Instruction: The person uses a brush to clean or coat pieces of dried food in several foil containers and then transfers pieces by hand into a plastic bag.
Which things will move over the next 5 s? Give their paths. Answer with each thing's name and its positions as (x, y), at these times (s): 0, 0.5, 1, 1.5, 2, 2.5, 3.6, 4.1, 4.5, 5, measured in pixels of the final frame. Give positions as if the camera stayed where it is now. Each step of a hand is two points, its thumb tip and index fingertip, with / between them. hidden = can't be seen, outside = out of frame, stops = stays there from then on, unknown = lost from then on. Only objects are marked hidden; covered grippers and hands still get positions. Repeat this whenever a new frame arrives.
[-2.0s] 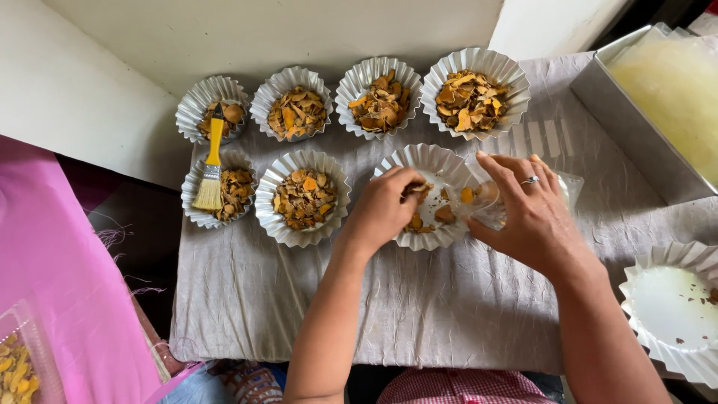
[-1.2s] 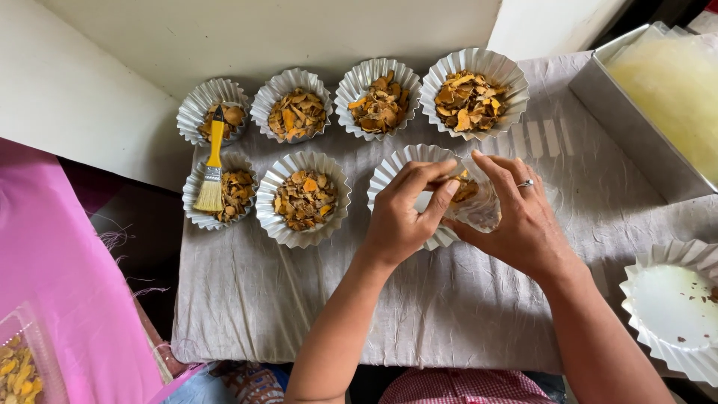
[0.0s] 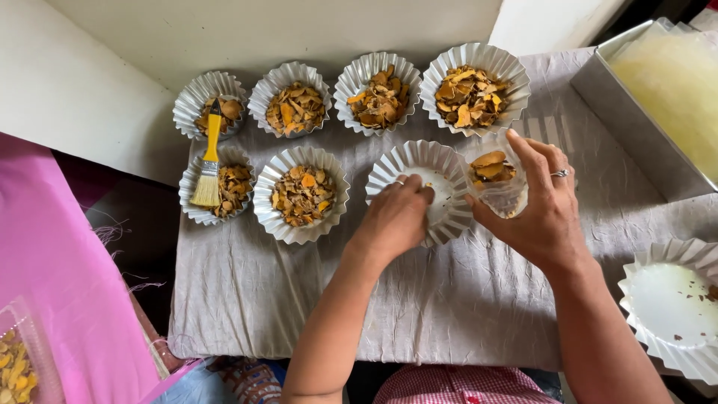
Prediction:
clear plastic bag: (497, 182) (487, 185) (482, 189) (476, 193) (474, 191) (479, 186) (478, 188) (478, 196) (476, 190) (475, 191)
handful of dried orange slices: (491, 169) (481, 174) (472, 180) (460, 178) (464, 181) (471, 177) (469, 178) (470, 186) (466, 180) (465, 181)
left hand: (416, 218)/(425, 206) (398, 219)/(413, 204) (403, 213)/(419, 199) (464, 186)/(462, 156) (446, 181)/(439, 144) (420, 216)/(416, 191) (406, 195)/(411, 192) (448, 182)/(466, 169) (402, 218)/(410, 208) (408, 208)/(408, 209)
right hand: (473, 204)/(512, 136) (468, 207)/(498, 141) (462, 214)/(486, 148) (450, 216)/(471, 152) (455, 215)/(480, 145) (457, 213)/(488, 140) (457, 216)/(484, 144) stops

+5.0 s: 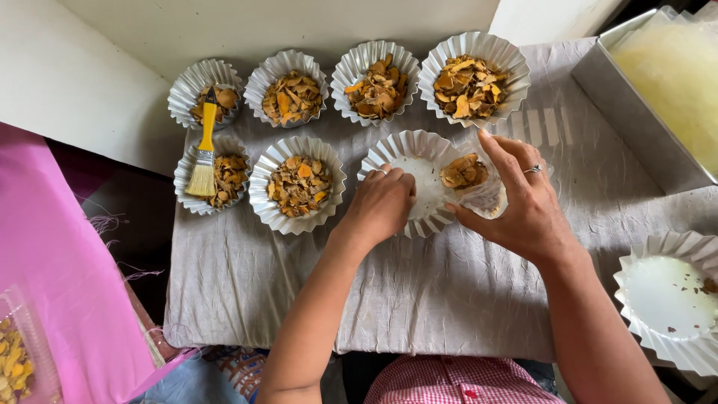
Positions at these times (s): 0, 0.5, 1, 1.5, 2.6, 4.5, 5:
clear plastic bag: (473, 182) (473, 184) (477, 187) (473, 215) (471, 222) hidden hidden
handful of dried orange slices: (463, 172) (463, 174) (470, 177) (470, 212) (468, 229) hidden hidden
left hand: (406, 199)/(406, 200) (414, 179)/(406, 179) (475, 208)/(456, 168) (455, 230)/(462, 205) (443, 236)/(444, 181) (407, 215)/(403, 208) (411, 228)/(414, 227)
right hand: (457, 210)/(481, 133) (453, 210)/(477, 134) (453, 211)/(495, 137) (495, 186)/(474, 173) (525, 201)/(490, 195) unknown

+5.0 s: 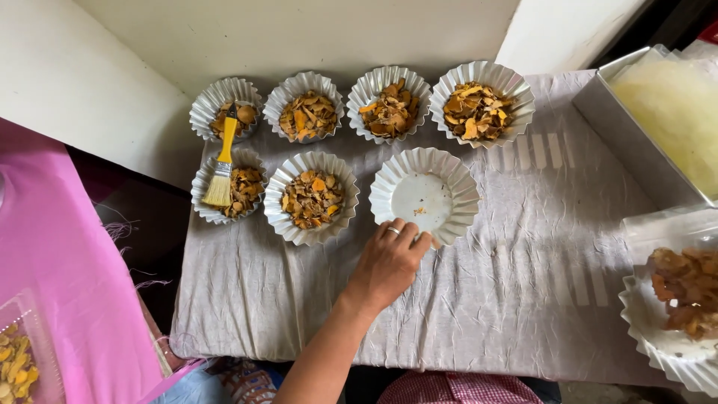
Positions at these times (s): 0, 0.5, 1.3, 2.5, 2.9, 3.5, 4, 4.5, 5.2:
yellow-handled brush: (224, 157) (224, 157) (224, 157) (222, 164) (250, 177) (273, 176) (282, 193) (317, 192) (315, 176)
clear plastic bag: hidden (677, 269) (629, 276) stops
fluted foil container: (424, 198) (455, 197) (460, 204) (480, 202) stops
fluted foil container: (311, 198) (311, 198) (349, 199) (357, 196) stops
handful of dried orange slices: hidden (682, 281) (636, 284) stops
left hand: (419, 245)/(423, 245) (450, 252)/(450, 227) (378, 234)/(379, 222) (249, 173)/(238, 178) (274, 182)/(264, 188) (295, 186)/(283, 188) (312, 190)/(297, 183) (341, 190)/(332, 179) (336, 176)/(327, 169)

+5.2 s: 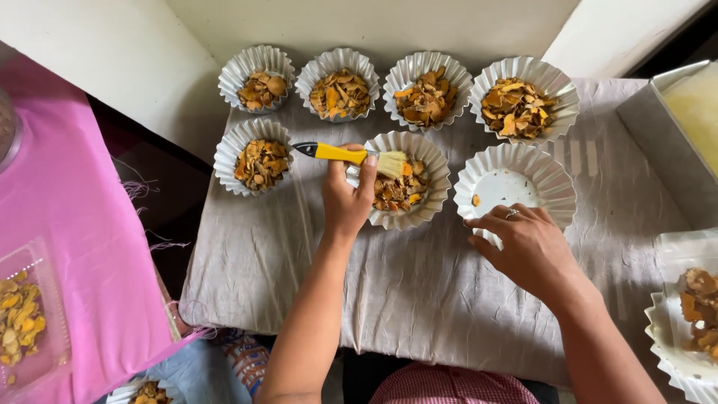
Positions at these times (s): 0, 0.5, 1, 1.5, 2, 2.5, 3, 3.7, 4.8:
yellow-handled brush: (349, 156) (340, 155) (344, 162) (367, 177) (339, 172) (341, 170) (345, 174) (350, 171) (344, 167)
left hand: (372, 158)/(362, 150) (362, 157)/(352, 149) (370, 166)/(359, 155) (390, 177)/(383, 167) (366, 167)/(355, 158) (368, 164)/(357, 155) (377, 172)/(366, 163) (374, 167)/(362, 157) (367, 166)/(357, 156)
right hand: (471, 239)/(470, 227) (419, 181)/(423, 175) (420, 178)/(420, 164) (448, 176)/(452, 156) (453, 186)/(446, 168) (413, 185)/(413, 175) (428, 171)/(440, 163) (416, 203)/(415, 189) (497, 183)/(494, 161)

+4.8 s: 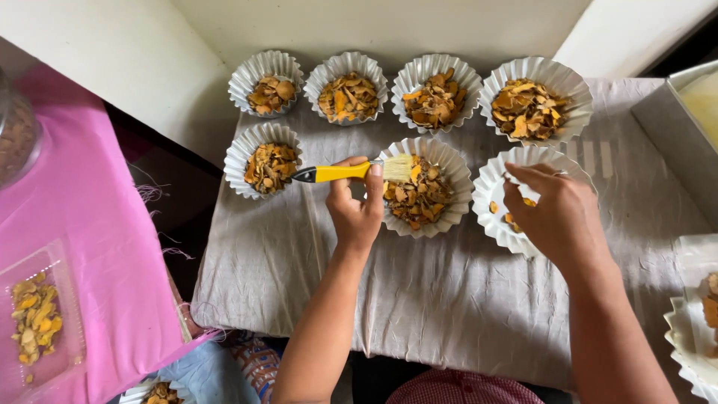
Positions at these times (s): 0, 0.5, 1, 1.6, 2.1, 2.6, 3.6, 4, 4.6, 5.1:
yellow-handled brush: (351, 172) (362, 167) (395, 176) (389, 176) (388, 170) (399, 169) (403, 166) (399, 169) (400, 174) (392, 172)
fluted foil container: (535, 202) (565, 204) (608, 190) stops
fluted foil container: (422, 186) (422, 186) (472, 191) (475, 181) stops
left hand: (374, 171)/(364, 161) (386, 171)/(378, 162) (418, 182)/(409, 170) (413, 179)/(402, 168) (423, 173)/(414, 162) (422, 175)/(413, 161) (420, 167)/(411, 155) (417, 169)/(408, 155) (421, 175)/(414, 162) (416, 170)/(407, 157)
right hand: (506, 187)/(503, 164) (504, 240)/(518, 213) (498, 221)/(502, 202) (463, 190)/(464, 182) (486, 174)/(481, 168) (565, 204)/(578, 181) (446, 197)/(453, 179) (456, 179)/(459, 171) (547, 187)/(555, 168) (460, 190)/(459, 182)

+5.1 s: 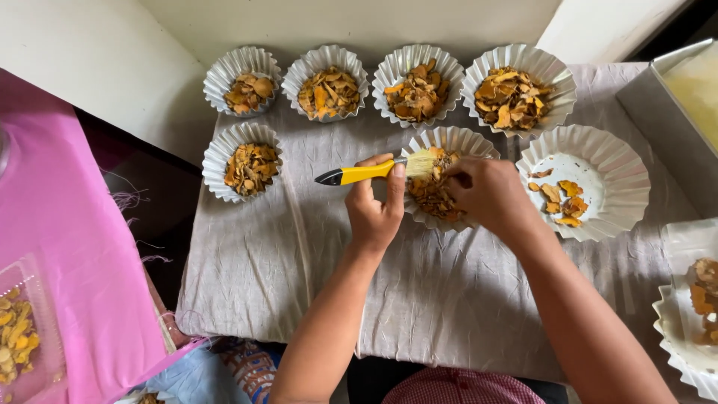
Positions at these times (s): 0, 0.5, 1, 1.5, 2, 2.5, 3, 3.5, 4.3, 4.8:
yellow-handled brush: (375, 171) (377, 178) (364, 165) (373, 167) (381, 170) (372, 168) (376, 172) (378, 181) (354, 173) (368, 174)
left hand: (399, 167)/(390, 154) (408, 180)/(400, 168) (389, 166)/(382, 154) (397, 166)/(389, 152) (404, 170)/(398, 159) (397, 168)/(389, 155) (401, 171)/(393, 158) (408, 181)/(401, 167) (379, 168)/(370, 156) (395, 172)/(386, 158)
right hand: (446, 185)/(446, 177) (463, 180)/(463, 168) (566, 178)/(564, 172) (439, 198)/(443, 194) (459, 174)/(454, 164) (467, 193)/(469, 176) (450, 184)/(450, 171) (458, 170)/(456, 158) (447, 195)/(441, 170) (449, 179)/(448, 165)

